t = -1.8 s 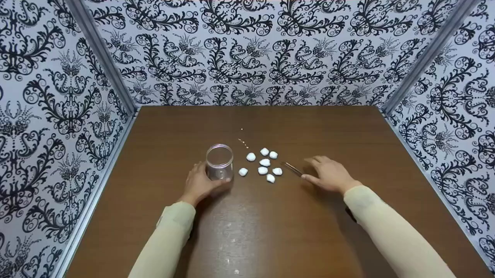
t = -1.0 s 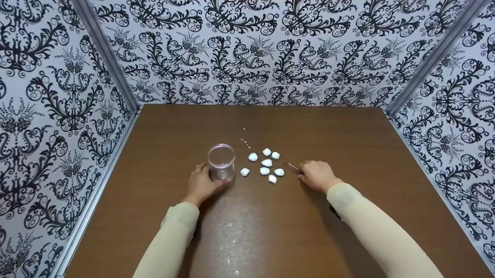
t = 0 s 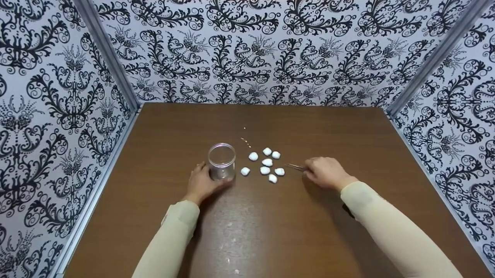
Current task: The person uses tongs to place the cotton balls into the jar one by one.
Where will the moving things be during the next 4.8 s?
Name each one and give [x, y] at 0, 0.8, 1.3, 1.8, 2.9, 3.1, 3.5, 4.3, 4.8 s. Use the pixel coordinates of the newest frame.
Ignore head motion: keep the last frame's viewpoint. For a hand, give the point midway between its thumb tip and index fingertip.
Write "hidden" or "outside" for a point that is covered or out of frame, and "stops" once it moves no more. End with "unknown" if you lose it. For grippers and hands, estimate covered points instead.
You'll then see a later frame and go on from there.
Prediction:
small metal tongs: [299, 168] [292, 173] [291, 173] [291, 172] [291, 170] [292, 167] [285, 158] [242, 145] [239, 150]
white cotton ball: [279, 171] [279, 171] [279, 171] [279, 172] [279, 170] [280, 167] [272, 158] [229, 147] [226, 153]
right hand: [308, 174] [303, 179] [300, 179] [301, 178] [302, 175] [303, 172] [296, 162] [255, 149] [252, 153]

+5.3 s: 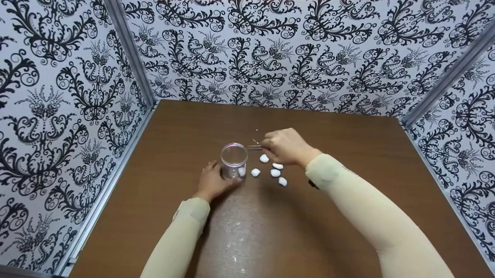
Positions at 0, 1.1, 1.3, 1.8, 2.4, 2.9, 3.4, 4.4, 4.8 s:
small metal tongs: [254, 148] [299, 155] [297, 156] [297, 159] [299, 156] [300, 155] [293, 155] [251, 148] [249, 153]
white cotton ball: [287, 158] [287, 158] [287, 158] [287, 159] [289, 157] [290, 156] [282, 157] [239, 151] [236, 158]
right hand: [267, 151] [308, 161] [306, 162] [306, 165] [311, 162] [312, 161] [303, 159] [261, 153] [259, 157]

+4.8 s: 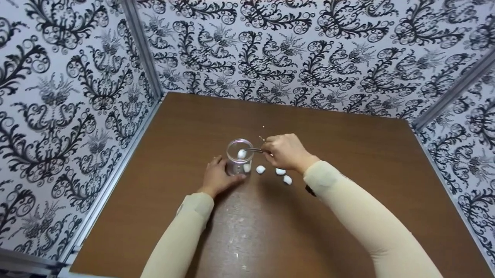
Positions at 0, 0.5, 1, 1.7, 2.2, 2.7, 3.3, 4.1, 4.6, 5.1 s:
small metal tongs: [256, 150] [260, 148] [294, 158] [302, 179] [302, 180] [300, 180] [300, 180] [300, 181] [305, 175] [301, 162]
white cotton ball: [242, 154] [233, 168] stops
white cotton ball: [288, 180] [288, 180] [288, 180] [288, 180] [288, 180] [288, 180] [288, 180] [287, 180] [292, 175] [288, 163]
right hand: [266, 155] [271, 153] [302, 164] [312, 185] [313, 186] [310, 187] [310, 186] [311, 187] [315, 181] [311, 167]

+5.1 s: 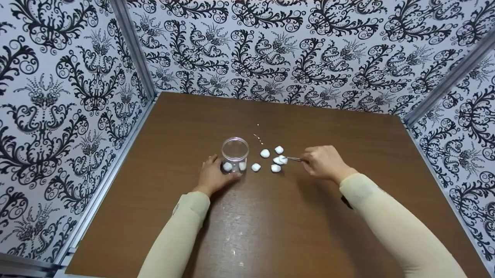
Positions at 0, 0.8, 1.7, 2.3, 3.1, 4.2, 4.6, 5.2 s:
small metal tongs: [295, 159] [259, 139] [252, 144] [255, 146] [288, 157] [289, 166] stops
white cotton ball: [282, 160] [246, 141] [239, 149] [237, 158] [234, 170] stops
right hand: [305, 164] [269, 144] [263, 149] [268, 152] [296, 161] [298, 170] stops

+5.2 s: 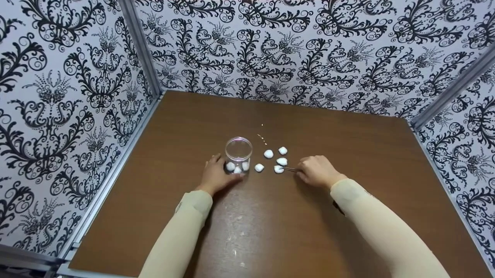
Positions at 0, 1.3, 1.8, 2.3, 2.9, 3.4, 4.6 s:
small metal tongs: [291, 169] [290, 168] [294, 163] [291, 151] [261, 140] [257, 146] [295, 163]
white cotton ball: [278, 169] [279, 169] [281, 165] [278, 153] [248, 141] [244, 150] hidden
right hand: [301, 175] [298, 174] [303, 168] [299, 156] [272, 144] [268, 151] [304, 168]

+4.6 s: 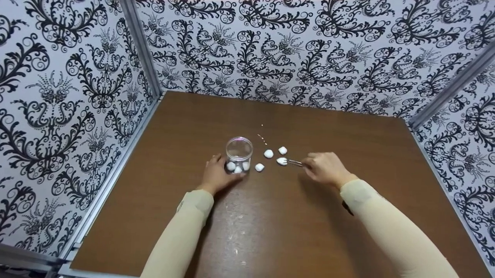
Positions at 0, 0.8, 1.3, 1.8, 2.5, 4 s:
small metal tongs: [295, 162] [304, 164] [297, 162] [294, 162] [294, 162] [270, 138]
white cotton ball: [282, 161] [282, 161] [282, 161] [282, 161] [283, 161] [256, 138]
right hand: [305, 168] [311, 170] [306, 167] [303, 169] [304, 168] [281, 144]

